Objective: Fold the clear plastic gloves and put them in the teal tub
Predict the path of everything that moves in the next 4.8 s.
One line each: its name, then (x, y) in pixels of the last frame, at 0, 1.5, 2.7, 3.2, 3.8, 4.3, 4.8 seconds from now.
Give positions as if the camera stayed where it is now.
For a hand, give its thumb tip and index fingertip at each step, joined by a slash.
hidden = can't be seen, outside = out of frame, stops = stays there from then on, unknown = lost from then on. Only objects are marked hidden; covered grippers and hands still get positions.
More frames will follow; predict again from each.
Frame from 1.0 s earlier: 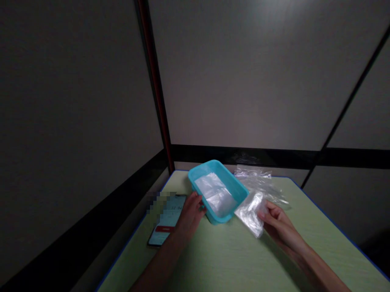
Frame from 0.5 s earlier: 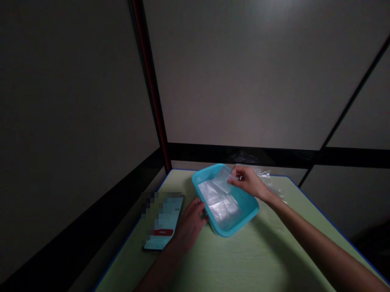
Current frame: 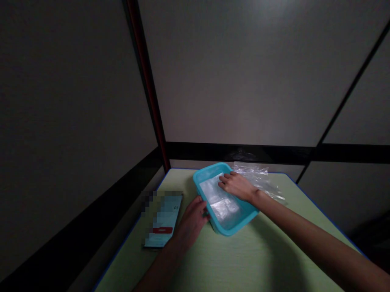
teal plastic tub: (226, 199) (215, 199) (214, 189) stops
clear plastic glove: hidden (255, 188) (250, 244) (252, 274) (261, 277) (265, 281) (258, 261)
left hand: (210, 203)/(209, 197) (201, 197)/(197, 198) (224, 226)/(232, 220) (221, 222)/(225, 208) (245, 232)/(249, 210) (247, 243)/(255, 233) (227, 212)/(224, 214)
right hand: (224, 186)/(223, 187) (241, 174)/(238, 172) (259, 254)/(249, 229) outside/(256, 255) (284, 247)/(287, 246) (285, 234)/(277, 211) (279, 214)/(278, 202)

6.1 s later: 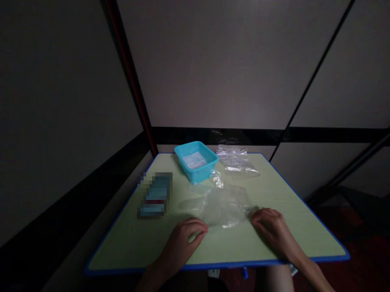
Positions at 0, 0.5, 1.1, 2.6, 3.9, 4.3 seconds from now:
clear plastic glove: (222, 204) (218, 209) (220, 210) (221, 209) (216, 215) (215, 220)
left hand: (204, 234)/(210, 237) (212, 237)/(218, 238) (209, 225)/(208, 225) (211, 225)/(213, 203) (206, 218)/(201, 199) (204, 207)/(202, 194)
right hand: (255, 222)/(254, 227) (237, 246)/(227, 232) (234, 232)/(226, 216) (207, 212)/(206, 197) (233, 216)/(233, 197) (234, 216)/(232, 200)

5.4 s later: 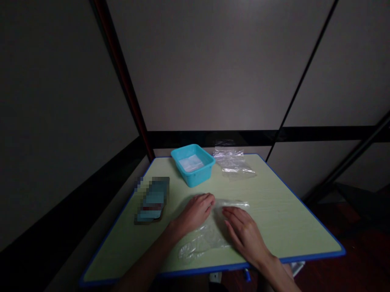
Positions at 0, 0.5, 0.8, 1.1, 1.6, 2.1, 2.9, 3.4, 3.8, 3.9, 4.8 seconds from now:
clear plastic glove: (217, 227) (217, 228) (222, 226) (224, 225) (223, 225) (216, 227) (231, 223) (230, 229) (230, 228) (230, 228) (227, 224)
left hand: (210, 207)/(215, 206) (219, 222)/(222, 201) (221, 225)/(222, 204) (221, 225)/(222, 204) (221, 225)/(223, 204) (203, 223)/(210, 211) (205, 207)/(207, 196) (211, 231)/(217, 208) (208, 249)/(218, 219) (207, 246)/(216, 218) (208, 252)/(217, 231)
right hand: (227, 223)/(219, 213) (217, 224)/(218, 203) (232, 216)/(233, 199) (239, 219)/(236, 201) (235, 222)/(234, 200) (243, 233)/(233, 213) (258, 272)/(247, 235) (253, 252)/(243, 217) (263, 268)/(248, 223) (263, 262)/(248, 222) (261, 252)/(244, 237)

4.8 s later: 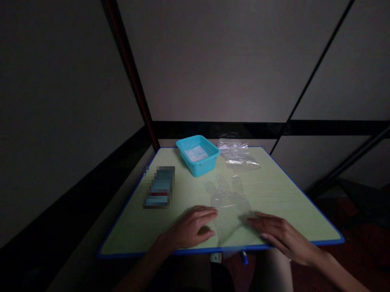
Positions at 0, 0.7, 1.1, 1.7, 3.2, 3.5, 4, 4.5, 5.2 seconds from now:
clear plastic glove: (230, 211) (232, 216) (230, 215) (228, 200) (229, 196) (229, 194) (231, 192) (231, 201) (228, 213)
left hand: (213, 234)/(221, 217) (219, 223)/(222, 221) (217, 222)/(221, 220) (218, 197)/(214, 202) (229, 215)/(229, 192) (227, 220)/(226, 195) (221, 210)/(226, 201) (217, 182)/(215, 186) (206, 210)/(210, 195)
right hand: (262, 236)/(247, 223) (254, 222)/(239, 208) (252, 221)/(235, 212) (244, 193)/(239, 195) (232, 214)/(230, 189) (236, 215)/(232, 192) (252, 202)/(246, 202) (251, 192)/(251, 194) (262, 228)/(256, 228)

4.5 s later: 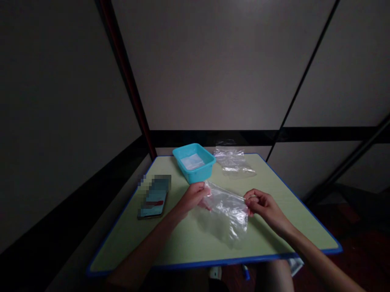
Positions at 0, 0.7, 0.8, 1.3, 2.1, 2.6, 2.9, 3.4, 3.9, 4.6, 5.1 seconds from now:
clear plastic glove: (227, 211) (225, 223) (223, 223) (224, 224) (222, 220) (220, 207) (219, 206) (220, 203) (220, 206) (218, 213) (218, 211)
left hand: (213, 191)/(211, 195) (202, 220)/(205, 205) (200, 227)/(207, 213) (200, 230)/(206, 210) (199, 228)/(206, 212) (204, 210)/(201, 200) (204, 215)/(200, 195) (223, 210)/(218, 190) (226, 218)/(217, 197) (196, 209)/(201, 193) (220, 246)/(228, 225)
right hand: (246, 201)/(247, 203) (259, 239)/(253, 238) (259, 231)/(253, 233) (251, 231)/(248, 235) (245, 225)/(236, 225) (237, 207)/(235, 200) (237, 205)/(235, 194) (227, 210)/(221, 193) (225, 211)/(221, 195) (240, 223)/(232, 216) (236, 224)/(239, 228)

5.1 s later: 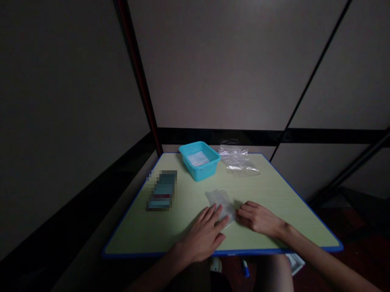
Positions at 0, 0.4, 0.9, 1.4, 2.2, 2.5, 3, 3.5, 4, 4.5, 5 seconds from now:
teal plastic tub: (199, 161) (199, 161) (199, 161) (199, 161) (199, 161) (199, 161) (199, 161) (199, 161) (199, 161) (199, 160) (211, 162)
clear plastic glove: (222, 206) (222, 204) (220, 201) (216, 202) (216, 203) (216, 202) (217, 199) (218, 198) (220, 189) (218, 174) (228, 155)
left hand: (223, 238)/(231, 219) (223, 235)/(226, 214) (214, 209)/(216, 214) (211, 207)/(200, 187) (219, 222)/(217, 201) (217, 223)/(215, 201) (209, 205)/(211, 204) (211, 188)/(208, 194) (202, 180)/(200, 187) (194, 165)/(190, 170) (199, 176)/(197, 178)
right hand: (239, 219)/(241, 222) (240, 214)/(234, 217) (226, 192)/(227, 196) (221, 211)/(213, 196) (221, 220)/(213, 197) (223, 216)/(214, 199) (222, 194)/(222, 196) (223, 191)/(223, 182) (224, 184)/(225, 173) (221, 169)/(222, 161) (230, 153)/(232, 152)

